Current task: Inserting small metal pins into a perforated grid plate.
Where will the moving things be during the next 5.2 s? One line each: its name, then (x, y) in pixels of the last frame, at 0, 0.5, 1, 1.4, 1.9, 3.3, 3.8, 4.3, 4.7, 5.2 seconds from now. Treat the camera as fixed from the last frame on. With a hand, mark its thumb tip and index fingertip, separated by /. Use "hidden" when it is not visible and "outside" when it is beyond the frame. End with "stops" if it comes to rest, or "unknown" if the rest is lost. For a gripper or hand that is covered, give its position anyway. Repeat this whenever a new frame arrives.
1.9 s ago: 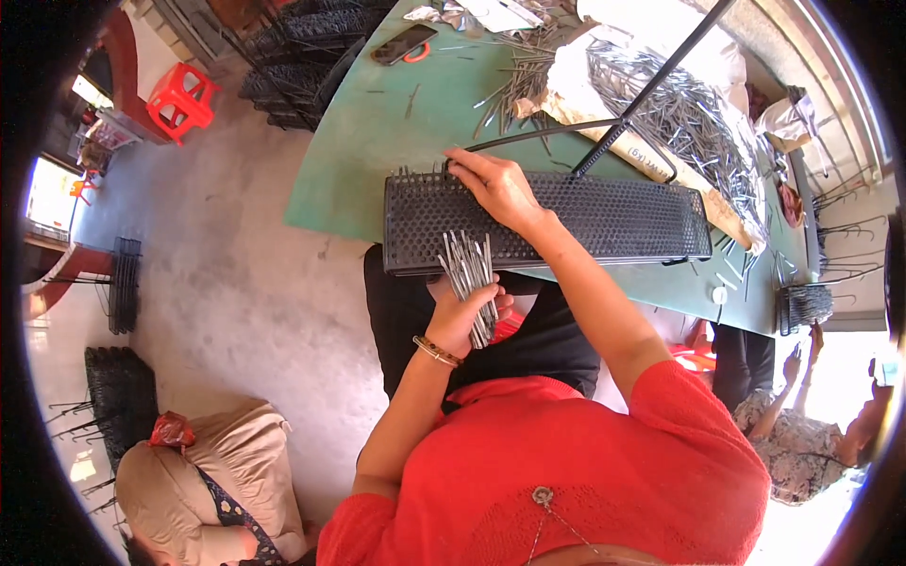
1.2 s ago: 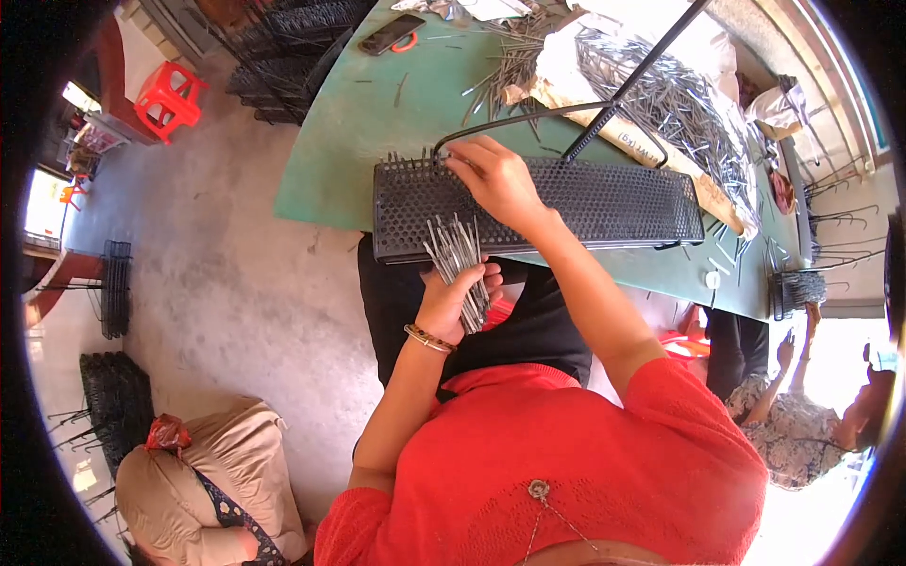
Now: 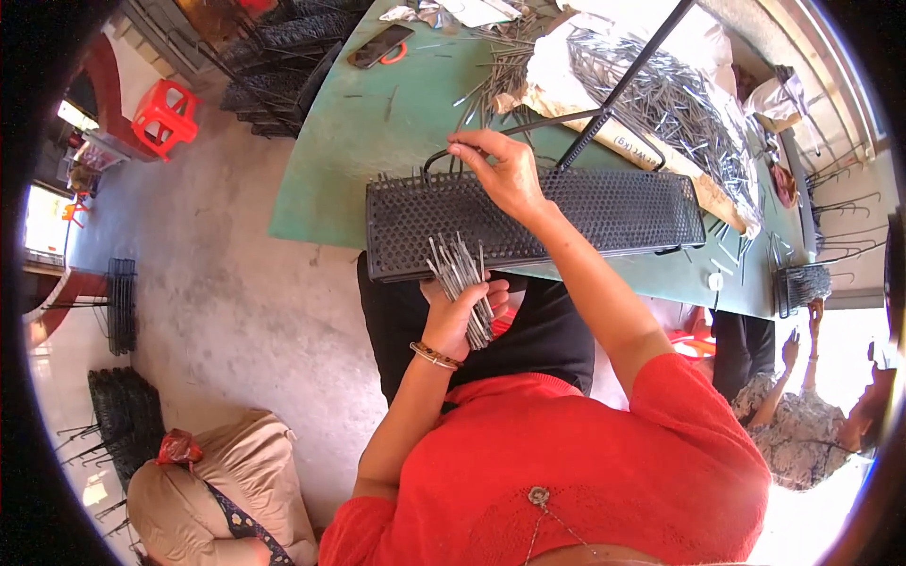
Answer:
bundle of metal pins: (464, 286) (462, 283) (462, 285) (459, 286) (442, 281) (407, 295) (408, 293) (414, 299) (422, 300) (431, 294)
small bunch of metal pins: hidden hidden hidden hidden hidden hidden (408, 213) (382, 181) hidden hidden
left hand: (483, 286)/(489, 276) (484, 281)/(486, 284) (483, 282)/(486, 280) (479, 283)/(484, 277) (462, 277)/(463, 264) (424, 290)/(432, 281) (425, 286)/(433, 271) (434, 298)/(439, 287) (439, 299)/(447, 291) (453, 298)/(461, 284)
right hand: (457, 152)/(456, 140) (451, 166)/(450, 151) (454, 168)/(450, 150) (456, 168)/(453, 148) (446, 244)/(449, 243) (380, 190)/(377, 174) (402, 198)/(404, 194) (390, 176)/(388, 159) (391, 187)/(381, 170) (406, 235)/(412, 240)

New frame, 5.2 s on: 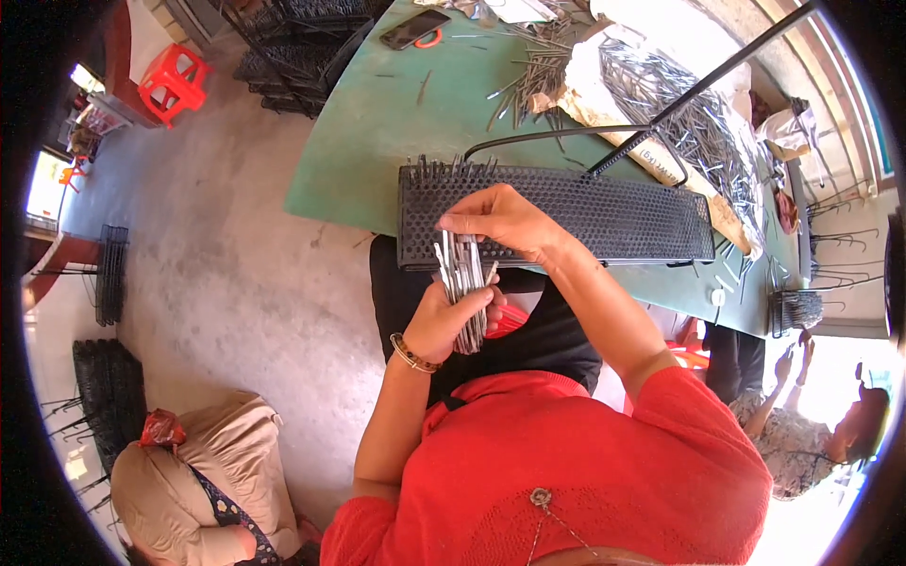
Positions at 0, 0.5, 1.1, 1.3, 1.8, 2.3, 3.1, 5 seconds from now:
small bunch of metal pins: (447, 250) (463, 165) (460, 166) (460, 167) hidden hidden hidden hidden
right hand: (446, 225)/(447, 230) (476, 139)/(475, 139) (468, 151)/(470, 141) (468, 153)/(471, 142) (459, 164)/(459, 151) (458, 169)/(458, 158) (457, 165)/(461, 155) (490, 142)/(493, 135)

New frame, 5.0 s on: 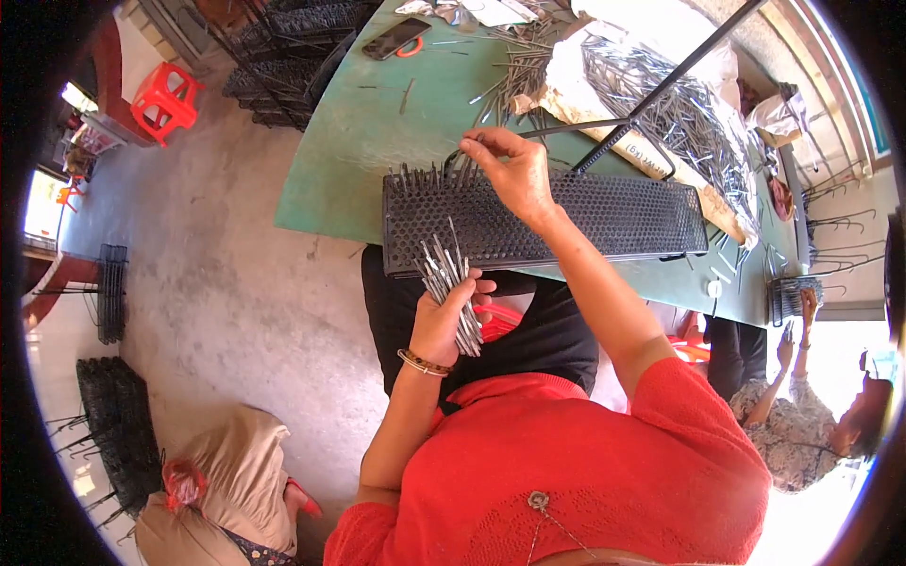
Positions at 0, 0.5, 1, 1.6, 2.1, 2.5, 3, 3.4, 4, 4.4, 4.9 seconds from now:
bundle of metal pins: (452, 290) (453, 292) (454, 293) (458, 294) (460, 294) (458, 296) (455, 297) (452, 297) (446, 297) (436, 303) (435, 301)
left hand: (469, 281)/(477, 273) (470, 286)/(479, 277) (472, 285)/(481, 278) (477, 286)/(487, 279) (476, 284)/(486, 276) (477, 289)/(485, 281) (474, 293)/(481, 279) (470, 292)/(478, 280) (464, 292)/(472, 282) (456, 300)/(462, 284) (449, 289)/(459, 280)
right hand: (469, 146)/(471, 140) (460, 167)/(460, 157) (458, 171)/(458, 158) (453, 165)/(452, 147) (459, 162)/(459, 149) (457, 168)/(457, 153) (447, 171)/(449, 163) (451, 165)/(453, 160) (453, 177)/(454, 166) (424, 250)/(432, 257) (411, 156)/(415, 153)

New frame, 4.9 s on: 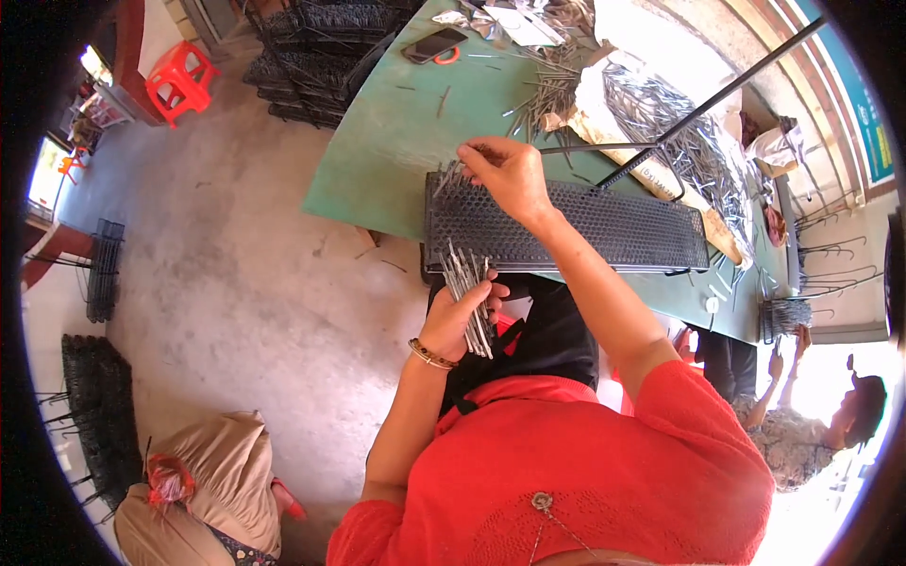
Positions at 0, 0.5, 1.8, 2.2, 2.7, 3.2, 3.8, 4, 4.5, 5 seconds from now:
left hand: (486, 284)/(493, 277) (482, 288)/(490, 279) (482, 290)/(489, 279) (473, 276)/(480, 264) (476, 275)/(487, 260) (474, 276)/(484, 267) (480, 283)/(489, 274) stops
right hand: (463, 155)/(464, 154) (449, 160)/(453, 152) (438, 179)/(441, 170) (462, 226)/(465, 228) (471, 253)/(473, 255) (488, 158)/(490, 161) (477, 155)/(481, 150) (474, 160)/(478, 153) (471, 171)/(473, 162) (479, 164)/(483, 157)

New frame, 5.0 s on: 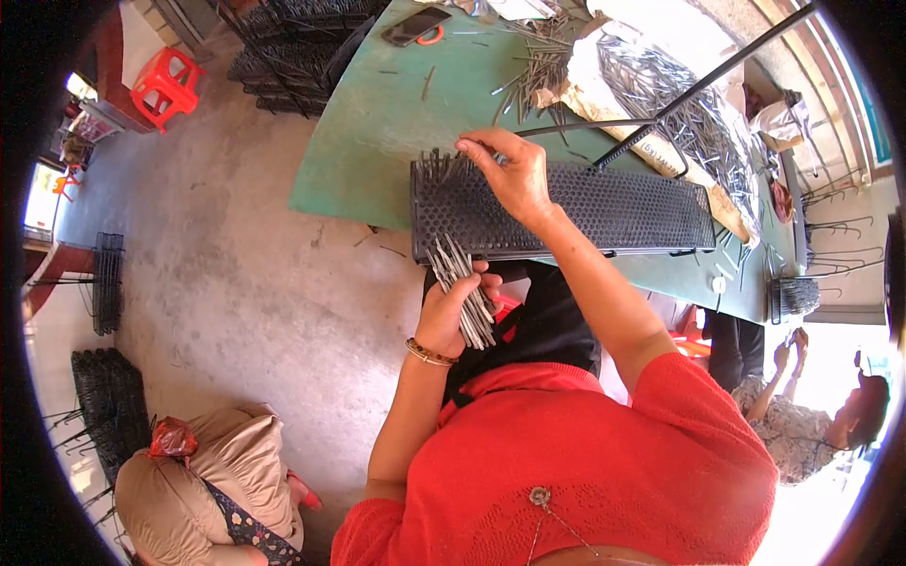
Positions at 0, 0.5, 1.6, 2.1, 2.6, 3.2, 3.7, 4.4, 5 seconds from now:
small bunch of metal pins: hidden hidden hidden (463, 245) (495, 177) (487, 146) hidden hidden hidden
right hand: (463, 149)/(467, 141) (455, 156)/(458, 146) (444, 165)/(441, 154) (463, 238)/(470, 247) (495, 153)/(493, 157) (482, 145)/(488, 135) (472, 161)/(471, 142) (467, 159)/(469, 144) (488, 143)/(490, 130)

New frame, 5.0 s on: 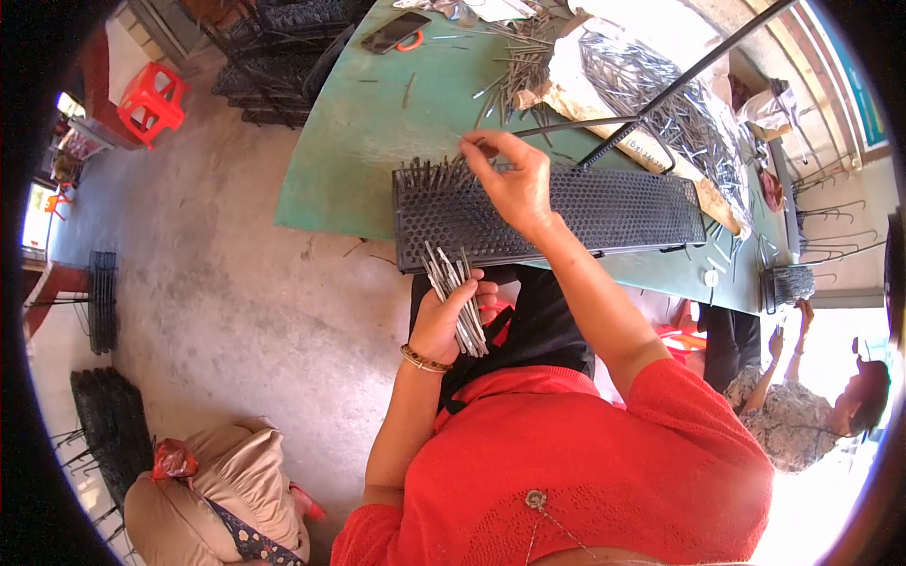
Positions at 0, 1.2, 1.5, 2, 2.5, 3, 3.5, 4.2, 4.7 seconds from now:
right hand: (469, 150)/(471, 137) (415, 187)/(416, 174) (415, 179)/(414, 161) (483, 177)/(490, 176) (468, 164)/(472, 158) (461, 171)/(464, 163) (456, 175)/(463, 168) (456, 239)/(462, 244) (453, 153)/(456, 135)

